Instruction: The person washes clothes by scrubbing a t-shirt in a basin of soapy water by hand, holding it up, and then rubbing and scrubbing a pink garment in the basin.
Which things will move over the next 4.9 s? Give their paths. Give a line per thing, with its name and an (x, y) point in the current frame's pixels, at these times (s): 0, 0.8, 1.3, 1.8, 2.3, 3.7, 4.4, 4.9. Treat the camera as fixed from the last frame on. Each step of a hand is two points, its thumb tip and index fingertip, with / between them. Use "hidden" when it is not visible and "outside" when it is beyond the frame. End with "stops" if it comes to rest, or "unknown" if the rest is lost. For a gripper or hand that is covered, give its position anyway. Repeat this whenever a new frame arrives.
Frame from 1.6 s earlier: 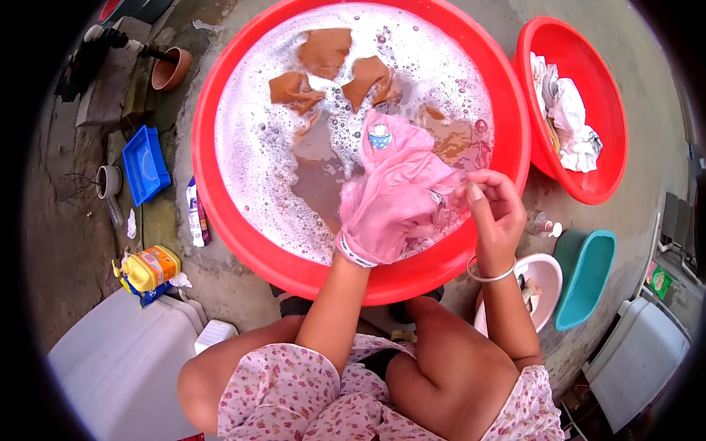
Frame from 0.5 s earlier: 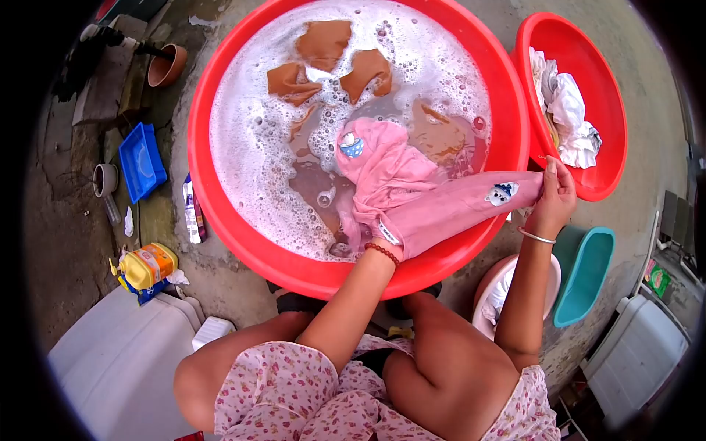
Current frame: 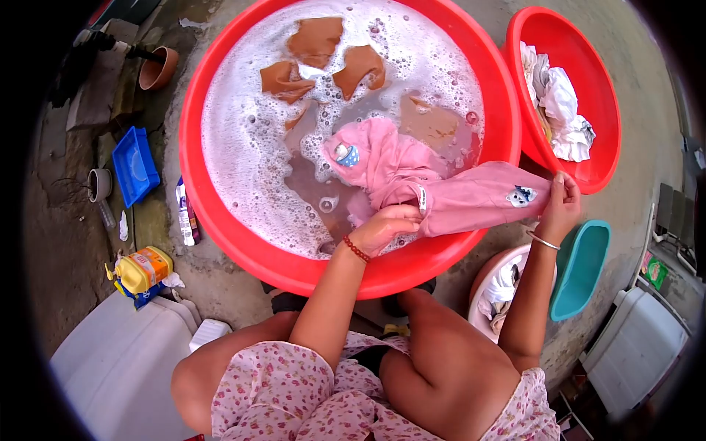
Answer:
pink garment with cartoon patches: (414, 185) (397, 165) (399, 166) (404, 161) (398, 154) (395, 149) (392, 149) (402, 146)
left hand: (418, 228)/(425, 223) (356, 191)/(358, 198) (366, 159)/(407, 142) (359, 150)/(423, 132) (368, 153)/(422, 141) (379, 164)/(414, 145) (400, 171)/(418, 170) (388, 177)/(410, 173)
right hand: (558, 175)/(557, 174) (466, 206)/(470, 200) (499, 223)/(491, 222) (565, 227)/(545, 226) (548, 216)/(537, 222) (458, 161)/(429, 149) (403, 162)/(414, 170) (391, 199)/(404, 211)

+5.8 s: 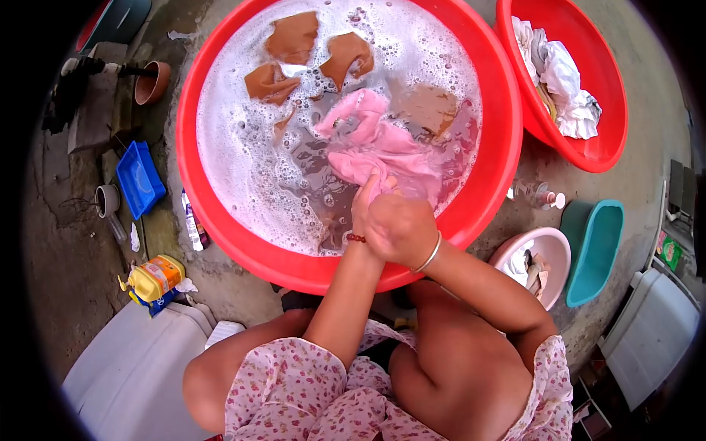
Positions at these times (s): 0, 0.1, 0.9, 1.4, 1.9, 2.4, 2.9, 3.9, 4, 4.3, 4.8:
pink garment with cartoon patches: (381, 149) (376, 157) (383, 149) (385, 156) (389, 158) (390, 154) (405, 154) (390, 152) (398, 153) (391, 151) (403, 166)
left hand: (375, 175)/(392, 172) (391, 174)/(408, 167) (384, 173)/(403, 171) (380, 168)/(398, 169) (390, 160)/(403, 150) (360, 165)/(350, 149) (371, 183)/(374, 168) (399, 167)/(418, 168) (384, 169)/(404, 165) (375, 174)/(396, 175) (398, 169)/(406, 171)
right hand: (372, 212)/(387, 208) (398, 167)/(411, 169) (399, 190)/(410, 196) (372, 237)/(384, 238) (422, 148)/(431, 154) (457, 161)/(464, 148) (513, 129)/(490, 129) (403, 169)/(413, 180) (373, 229)/(388, 238) (386, 192)/(400, 204) (435, 154)/(441, 174)

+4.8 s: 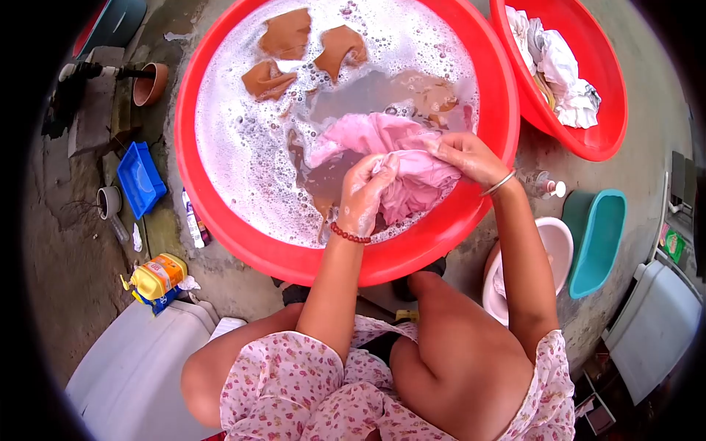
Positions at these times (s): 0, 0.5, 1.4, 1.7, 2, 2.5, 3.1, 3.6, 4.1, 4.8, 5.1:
pink garment with cartoon patches: (397, 158) (381, 150) (385, 153) (383, 146) (390, 144) (383, 148) (383, 152) (384, 150) (386, 148) (389, 146) (385, 142)
left hand: (392, 161)/(401, 162) (347, 148)/(362, 160) (390, 174)/(404, 164) (384, 168)/(397, 170) (365, 169)/(381, 171) (368, 152)/(371, 151) (368, 173)/(381, 174) (361, 149)/(378, 152) (374, 163)/(388, 161) (375, 184)/(387, 184) (384, 170)/(399, 166)
right hand: (429, 145)/(436, 165) (395, 179)/(402, 172) (404, 152)/(414, 166) (392, 161)/(405, 178) (366, 190)/(384, 204) (417, 142)/(410, 133) (365, 214)/(383, 222) (401, 166)/(403, 169) (369, 201)/(386, 211) (357, 220)/(377, 228) (382, 181)/(396, 198)

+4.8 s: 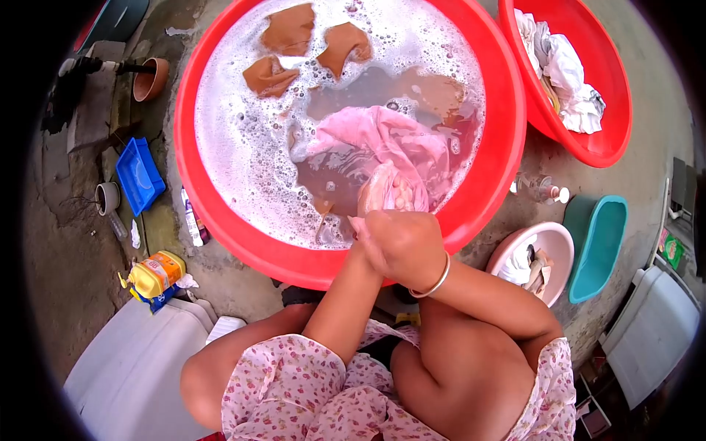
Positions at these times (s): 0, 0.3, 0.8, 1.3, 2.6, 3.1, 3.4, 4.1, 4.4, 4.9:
pink garment with cartoon patches: (394, 149) (390, 144) (399, 145) (391, 151) (401, 156) (396, 146) (393, 145) (399, 158) (402, 162) (387, 146)
left hand: (378, 187)/(391, 187) (388, 173)/(403, 169) (376, 186)/(395, 181) (393, 173)/(413, 164) (399, 159)/(417, 155) (381, 170)/(404, 159) (392, 170)/(412, 161) (382, 156)/(405, 152) (389, 152)/(400, 145) (374, 152)/(385, 147)
right hand: (360, 225)/(381, 234) (387, 186)/(400, 203) (385, 176)/(401, 189) (402, 157)/(416, 172) (423, 132)/(434, 149) (372, 195)/(387, 207) (409, 151)/(420, 169) (425, 140)/(440, 157) (416, 166)/(418, 177) (408, 175)/(415, 183)

